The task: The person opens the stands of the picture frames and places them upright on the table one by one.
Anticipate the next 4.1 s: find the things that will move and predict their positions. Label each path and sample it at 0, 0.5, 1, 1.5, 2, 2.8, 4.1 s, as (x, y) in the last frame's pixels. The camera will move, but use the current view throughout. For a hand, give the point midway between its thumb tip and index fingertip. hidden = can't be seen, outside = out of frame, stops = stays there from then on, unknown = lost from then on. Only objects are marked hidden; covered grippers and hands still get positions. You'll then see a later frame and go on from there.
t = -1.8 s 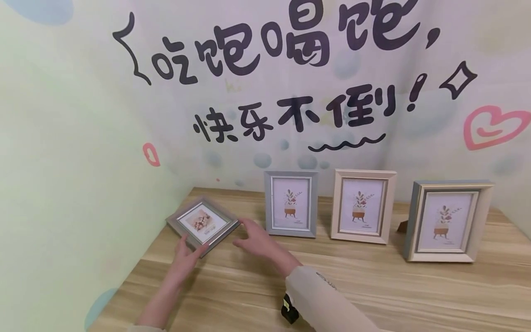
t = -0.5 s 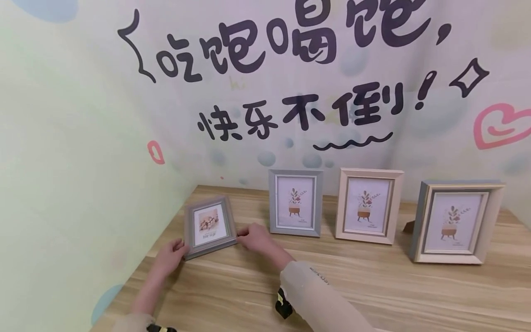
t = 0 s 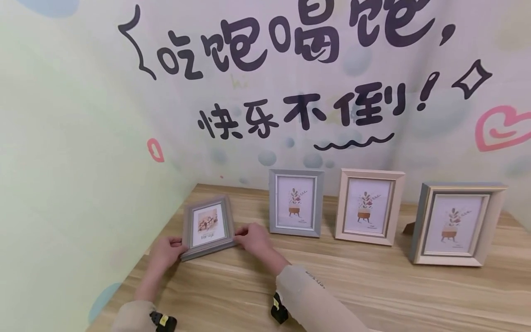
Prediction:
gray picture frame with bouquet photo: (207, 227) (206, 214) (217, 216) (231, 226) (239, 230) (236, 240) (240, 239)
left hand: (184, 243) (180, 237) (192, 228) (218, 225) (224, 206) (226, 215) (231, 215)
right hand: (234, 238) (230, 236) (233, 248) (245, 256) (252, 262) (250, 256) (246, 232)

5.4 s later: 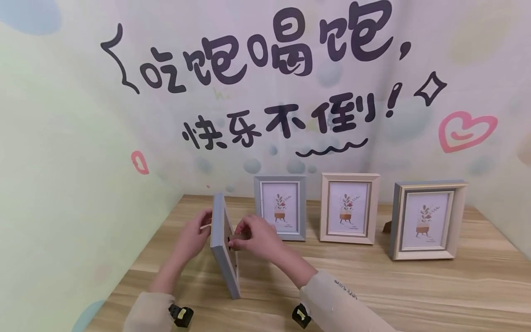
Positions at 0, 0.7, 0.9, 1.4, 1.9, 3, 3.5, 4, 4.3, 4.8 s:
gray picture frame with bouquet photo: (225, 245) (229, 245) (228, 245) (221, 245) (213, 237) (215, 218) (229, 217) stops
left hand: (214, 218) (223, 225) (223, 229) (210, 233) (197, 231) (191, 229) (208, 210) (210, 196) (207, 203) (210, 216)
right hand: (233, 239) (236, 239) (236, 239) (239, 243) (239, 256) (235, 231) (261, 225) (304, 221) (307, 222) unknown

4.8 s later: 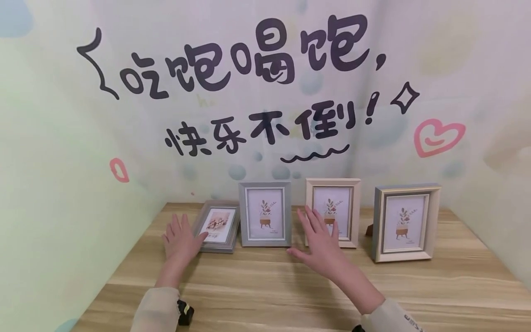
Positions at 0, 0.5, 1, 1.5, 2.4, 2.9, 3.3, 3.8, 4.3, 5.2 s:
gray picture frame with bouquet photo: (217, 226) (218, 225) (220, 225) (218, 224) (194, 221) (190, 224) (185, 230) (188, 234) (189, 235) (196, 218)
left hand: (194, 223) (192, 232) (192, 237) (187, 237) (173, 229) unknown

